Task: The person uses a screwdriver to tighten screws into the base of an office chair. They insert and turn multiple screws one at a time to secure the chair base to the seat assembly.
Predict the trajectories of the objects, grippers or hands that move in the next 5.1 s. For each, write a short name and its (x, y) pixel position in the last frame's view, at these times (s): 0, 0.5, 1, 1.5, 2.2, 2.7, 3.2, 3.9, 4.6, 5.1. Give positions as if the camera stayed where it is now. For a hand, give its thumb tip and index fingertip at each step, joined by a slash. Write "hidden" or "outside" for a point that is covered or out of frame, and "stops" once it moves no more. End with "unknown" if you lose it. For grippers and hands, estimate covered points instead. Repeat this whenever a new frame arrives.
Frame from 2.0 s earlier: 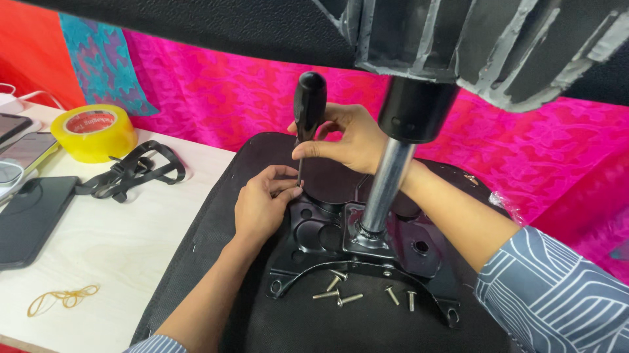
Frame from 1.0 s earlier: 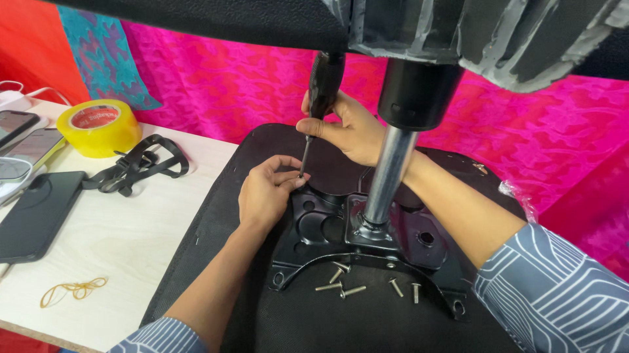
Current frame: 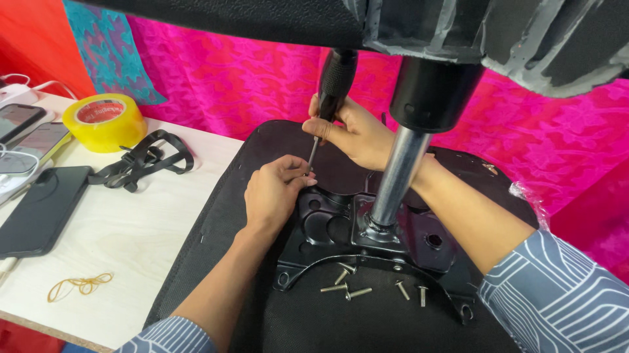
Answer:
black-handled screwdriver: (329, 102) (313, 106) (308, 107) (305, 103) (304, 103) (319, 101) (320, 102) (314, 106) (306, 107) (315, 107)
left hand: (312, 179)/(306, 170) (308, 184)/(310, 172) (310, 186)/(314, 176) (308, 184)/(309, 174) (308, 184)/(315, 168) (309, 179)/(307, 170) (303, 187)/(305, 157) (298, 178)/(296, 165) (303, 185)/(309, 164) (306, 176)/(311, 158)
right hand: (304, 126)/(311, 117) (312, 130)/(303, 113) (294, 137)/(296, 116) (302, 133)/(291, 86) (301, 133)/(293, 97) (309, 126)/(303, 98) (312, 117)/(302, 96) (309, 121)/(297, 103) (305, 133)/(293, 107) (297, 129)/(299, 118)

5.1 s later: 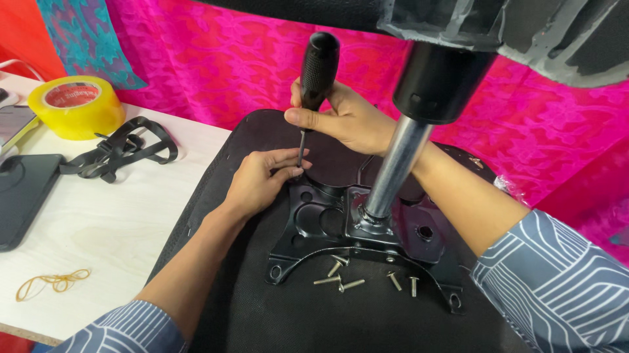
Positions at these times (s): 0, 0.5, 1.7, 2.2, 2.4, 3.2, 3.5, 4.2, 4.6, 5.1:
black-handled screwdriver: (313, 96) (313, 94) (306, 99) (304, 97) (314, 96) (309, 101) (317, 103) (339, 119) (317, 106) (299, 103)
left hand: (299, 169)/(304, 150) (300, 172)/(297, 162) (304, 174)/(315, 158) (303, 174)/(297, 147) (302, 173)/(294, 144) (299, 172)/(287, 155) (304, 176)/(297, 156) (302, 173)/(295, 164) (299, 174)/(295, 164) (301, 171)/(306, 158)
right hand: (293, 119)/(295, 108) (306, 123)/(305, 98) (296, 127)/(299, 110) (305, 123)/(297, 92) (302, 112)/(300, 92) (307, 132)/(298, 99) (297, 126)/(300, 113) (290, 147)/(297, 126) (302, 136)/(314, 114) (302, 127)/(294, 102)

